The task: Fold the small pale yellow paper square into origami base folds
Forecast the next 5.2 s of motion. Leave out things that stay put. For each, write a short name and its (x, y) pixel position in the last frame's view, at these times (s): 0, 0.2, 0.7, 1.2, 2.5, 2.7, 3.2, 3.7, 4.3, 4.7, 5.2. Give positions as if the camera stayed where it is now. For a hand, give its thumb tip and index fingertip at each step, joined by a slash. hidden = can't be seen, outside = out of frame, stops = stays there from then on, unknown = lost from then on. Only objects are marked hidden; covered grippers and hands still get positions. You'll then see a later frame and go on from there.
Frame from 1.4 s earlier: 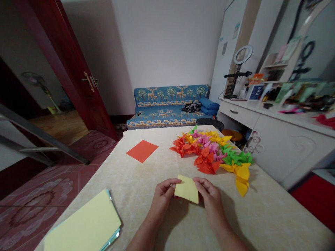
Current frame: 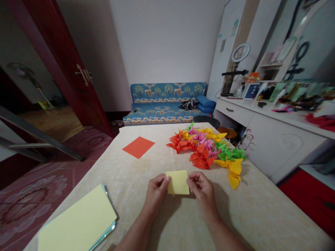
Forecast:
small pale yellow folded paper: (178, 183) (178, 183) (178, 183) (178, 184) (177, 178) (177, 178) (177, 178) (178, 179) (179, 177) (178, 190) (172, 186)
left hand: (171, 177)/(173, 186) (172, 178)/(173, 187) (172, 178)/(173, 185) (172, 178)/(174, 184) (177, 182)/(176, 187) (174, 179)/(175, 187) (173, 179)/(174, 188) (173, 180)/(174, 190) (168, 175)/(176, 183) (177, 184)/(176, 186) (173, 180)/(173, 178)
right hand: (187, 179)/(190, 178) (188, 179)/(190, 181) (188, 179)/(188, 183) (186, 181)/(186, 183) (178, 185)/(182, 192) (182, 182)/(186, 195) (185, 181)/(189, 177) (186, 180)/(189, 179) (184, 184)/(183, 184) (186, 188)/(182, 188) (185, 186)/(179, 183)

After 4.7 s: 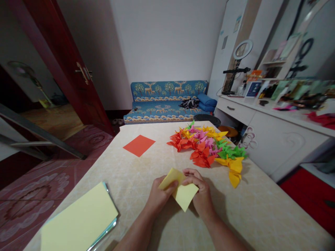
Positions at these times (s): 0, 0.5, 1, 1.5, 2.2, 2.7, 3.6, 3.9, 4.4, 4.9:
small pale yellow folded paper: (179, 188) (173, 184) (176, 193) (179, 169) (166, 170) (168, 174) (175, 174) stops
left hand: (178, 182)/(177, 184) (174, 178)/(174, 176) (177, 183)/(179, 182) (158, 173)/(156, 164) (168, 174)/(169, 167) (172, 177)/(171, 170) (176, 184)/(176, 169) (179, 185)/(175, 170) (181, 187)/(177, 171) (182, 188)/(178, 172)
right hand: (186, 186)/(183, 186) (185, 184)/(179, 181) (189, 177)/(190, 170) (189, 176)/(189, 170) (182, 191)/(173, 180) (185, 186)/(176, 186) (190, 176)/(189, 181) stops

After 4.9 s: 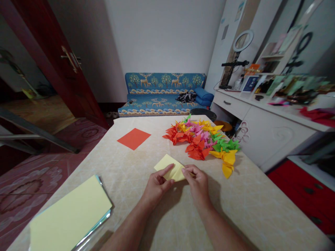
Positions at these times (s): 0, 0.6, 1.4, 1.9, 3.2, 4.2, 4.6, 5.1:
small pale yellow folded paper: (171, 168) (171, 169) (172, 169) (169, 168) (169, 169) (175, 167) (175, 165) (175, 175)
left hand: (177, 180)/(173, 165) (179, 182)/(175, 166) (180, 182)/(177, 167) (177, 179)/(173, 167) (177, 180)/(175, 170) (177, 180)/(172, 165) (176, 179)/(174, 174) (163, 173)/(165, 170)
right hand: (185, 169)/(184, 174) (186, 169)/(185, 174) (184, 168)/(185, 162) (181, 170)/(181, 166) (182, 171)/(183, 173) (186, 169)/(188, 171) (187, 168)/(188, 171) (185, 173)/(186, 175)

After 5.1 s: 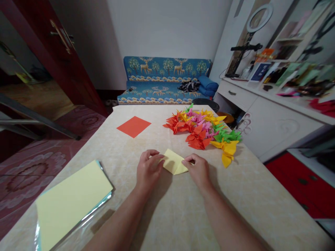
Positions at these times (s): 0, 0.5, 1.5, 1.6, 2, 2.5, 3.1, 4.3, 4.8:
left hand: (163, 161)/(165, 157) (164, 174)/(179, 175) (170, 178)/(182, 173) (171, 179)/(181, 171) (172, 179)/(181, 173) (171, 180)/(182, 176) (179, 179)/(182, 177) (176, 174)/(181, 174) (166, 167)/(173, 165)
right hand: (184, 161)/(185, 163) (184, 161)/(185, 162) (188, 161)/(184, 163) (189, 161)/(185, 162) (189, 161)/(186, 163) (189, 160)/(187, 161) (189, 158)/(186, 157) (187, 155)/(187, 154) (178, 164)/(177, 168)

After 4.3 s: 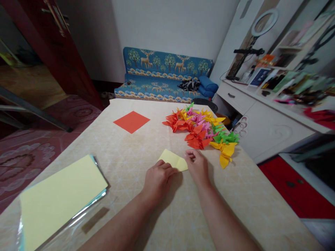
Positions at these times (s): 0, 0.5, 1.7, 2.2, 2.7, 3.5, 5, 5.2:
small pale yellow folded paper: (173, 161) (175, 163) (179, 167) (180, 167) (179, 167) (184, 162) (167, 159) (165, 157)
left hand: (175, 173)/(179, 173) (165, 166)/(172, 164) (183, 185)/(184, 181) (183, 184)/(184, 180) (183, 183)/(185, 179) (180, 182)/(184, 169) (159, 156)/(152, 143) (157, 153)/(149, 143)
right hand: (186, 154)/(186, 153) (177, 162)/(176, 167) (181, 158)/(180, 149) (181, 159)/(180, 148) (179, 160)/(178, 150) (188, 151)/(189, 149) (173, 168)/(172, 157) (179, 168)/(171, 154)

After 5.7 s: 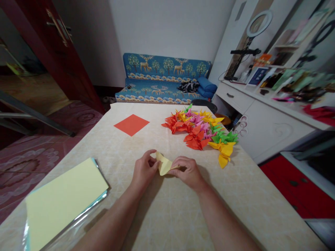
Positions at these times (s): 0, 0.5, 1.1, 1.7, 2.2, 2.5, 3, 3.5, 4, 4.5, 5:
left hand: (159, 162)/(158, 152) (163, 172)/(165, 172) (161, 172)/(165, 172) (164, 174)/(162, 174) (162, 174)/(161, 177) (161, 174)/(160, 177) (156, 172)/(160, 170) (164, 172)/(161, 171) (162, 172)/(168, 165) stops
right hand: (169, 171)/(171, 171) (172, 168)/(170, 171) (172, 165)/(173, 165) (173, 165)/(173, 165) (173, 164)/(173, 163) (173, 163)/(174, 162) (172, 164)/(171, 164) (172, 164)/(172, 163) (173, 163)/(173, 162) stops

